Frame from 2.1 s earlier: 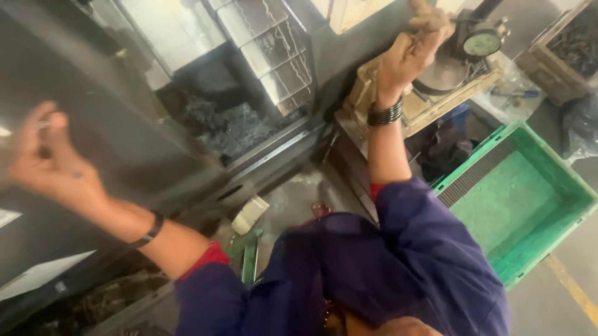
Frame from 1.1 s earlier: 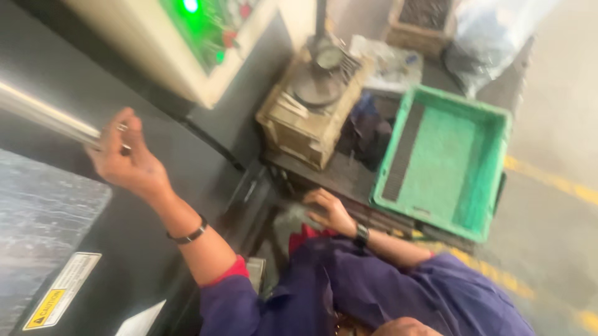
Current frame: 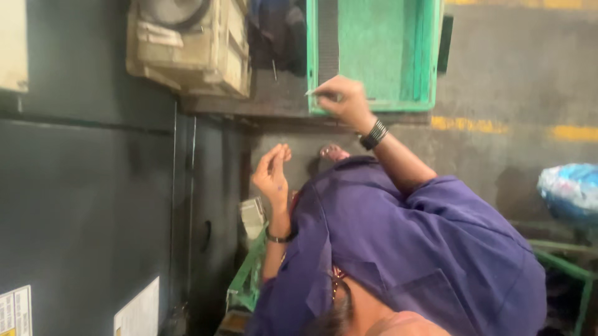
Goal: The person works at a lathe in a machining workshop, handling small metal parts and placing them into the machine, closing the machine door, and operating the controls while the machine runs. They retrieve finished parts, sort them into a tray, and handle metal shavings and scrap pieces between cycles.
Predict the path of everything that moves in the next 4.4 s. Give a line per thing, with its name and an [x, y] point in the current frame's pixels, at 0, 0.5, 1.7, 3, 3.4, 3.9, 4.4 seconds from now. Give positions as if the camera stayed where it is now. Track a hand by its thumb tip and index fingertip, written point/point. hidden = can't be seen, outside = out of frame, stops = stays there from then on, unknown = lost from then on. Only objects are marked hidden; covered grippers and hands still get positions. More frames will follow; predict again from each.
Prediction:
slim machined metal pin: [316, 92] [322, 70] hidden hidden hidden hidden hidden
left hand: [280, 153]/[279, 146] [282, 160]/[279, 152] outside outside outside unknown
right hand: [321, 102]/[317, 93] [324, 72]/[317, 67] [373, 296]/[367, 299] outside outside outside outside

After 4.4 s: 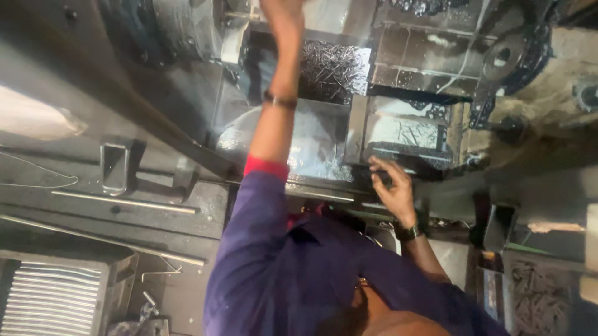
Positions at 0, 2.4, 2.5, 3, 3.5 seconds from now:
short shiny metal sleeve: [252, 17] [171, 143] [168, 141] [149, 150] [148, 154]
dull metal blank: hidden hidden [362, 231] [294, 193] [288, 197]
left hand: outside [177, 141]/[164, 135] [177, 145]/[163, 137] [167, 149]/[155, 144] [166, 153]/[155, 150]

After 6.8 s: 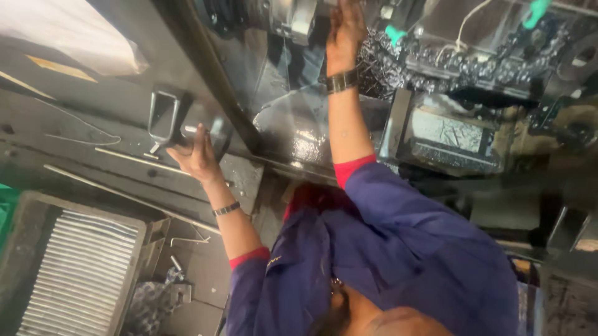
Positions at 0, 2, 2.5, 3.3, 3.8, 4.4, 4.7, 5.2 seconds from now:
grey sliding lathe door with window and yellow sticker: [89, 70] [301, 80] [306, 87] stops
short shiny metal sleeve: [192, 129] [393, 201] [404, 224] [315, 300] [309, 328] outside outside outside
left hand: [206, 128]/[198, 121] [397, 209]/[403, 196] [413, 227]/[412, 219] [322, 298]/[319, 288] [309, 323]/[304, 309] outside outside outside
right hand: outside outside [478, 335]/outside outside outside outside [524, 331]/outside [311, 320]/[309, 312]

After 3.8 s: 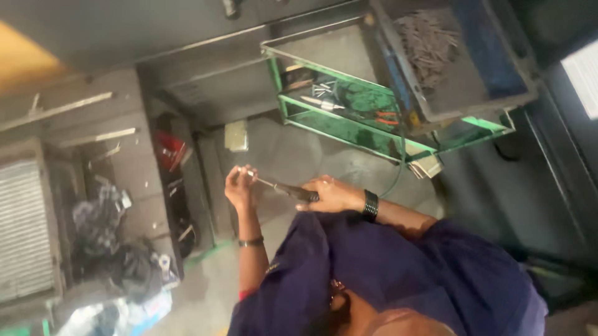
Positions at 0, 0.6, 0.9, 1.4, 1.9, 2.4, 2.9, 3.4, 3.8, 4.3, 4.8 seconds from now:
short shiny metal sleeve: [249, 174] [257, 190] [266, 194] [239, 223] [182, 219] [142, 212] [107, 196] [119, 198] [115, 207] [133, 195] [83, 250]
dark-handled deburring tool with thin shaft: [288, 189] [455, 52] [440, 35] [440, 35] hidden hidden hidden hidden hidden hidden hidden
small dark snap gauge: [121, 200] hidden hidden hidden [110, 185] [149, 168] [107, 178] [106, 188] [101, 172] [126, 185] [137, 156]
left hand: [243, 166]/[237, 162] [246, 189]/[249, 179] [260, 192]/[257, 187] [234, 224]/[226, 222] [179, 221]/[171, 216] [140, 215]/[134, 209] [113, 196]/[101, 193] [127, 197]/[112, 196] [120, 207]/[109, 205] [138, 195]/[129, 192] [98, 243]/[70, 250]
right hand: [299, 209]/[296, 190] [448, 40]/[478, 30] [393, 54]/[451, 30] [222, 140]/[216, 134] [118, 197]/[102, 185] [143, 174]/[143, 165] [116, 174]/[102, 169] [115, 186]/[99, 184] [106, 170]/[93, 167] [131, 183]/[121, 182] [138, 160]/[130, 153]

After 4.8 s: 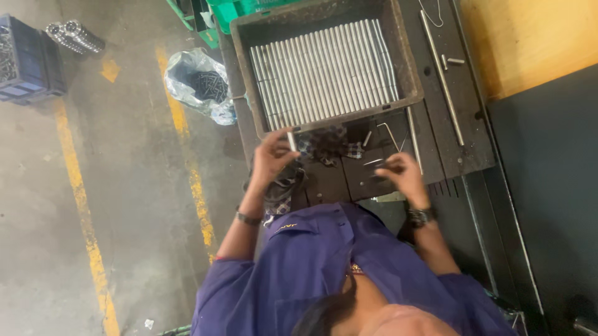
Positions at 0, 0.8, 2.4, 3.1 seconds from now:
short shiny metal sleeve: [292, 142] [343, 161] hidden hidden
small dark snap gauge: [383, 170] hidden [348, 168] [348, 168]
left hand: [298, 155]/[292, 130] [229, 126]/[290, 87] [317, 168]/[307, 130] [344, 143]/[353, 136]
right hand: [379, 171]/[386, 161] [349, 159]/[352, 148] [368, 10]/outside [422, 209]/[429, 201]

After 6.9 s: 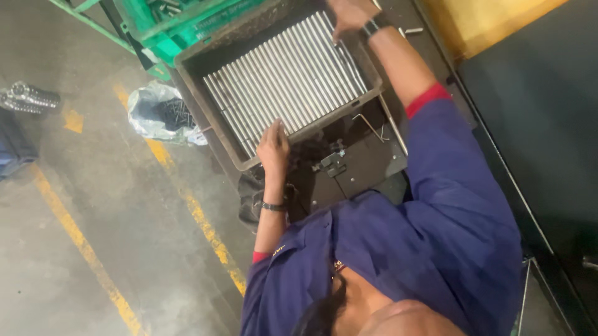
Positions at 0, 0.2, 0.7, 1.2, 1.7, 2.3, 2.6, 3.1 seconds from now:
left hand: [281, 126]/[278, 119] [285, 123]/[274, 113] [292, 148]/[297, 140] outside outside outside outside outside

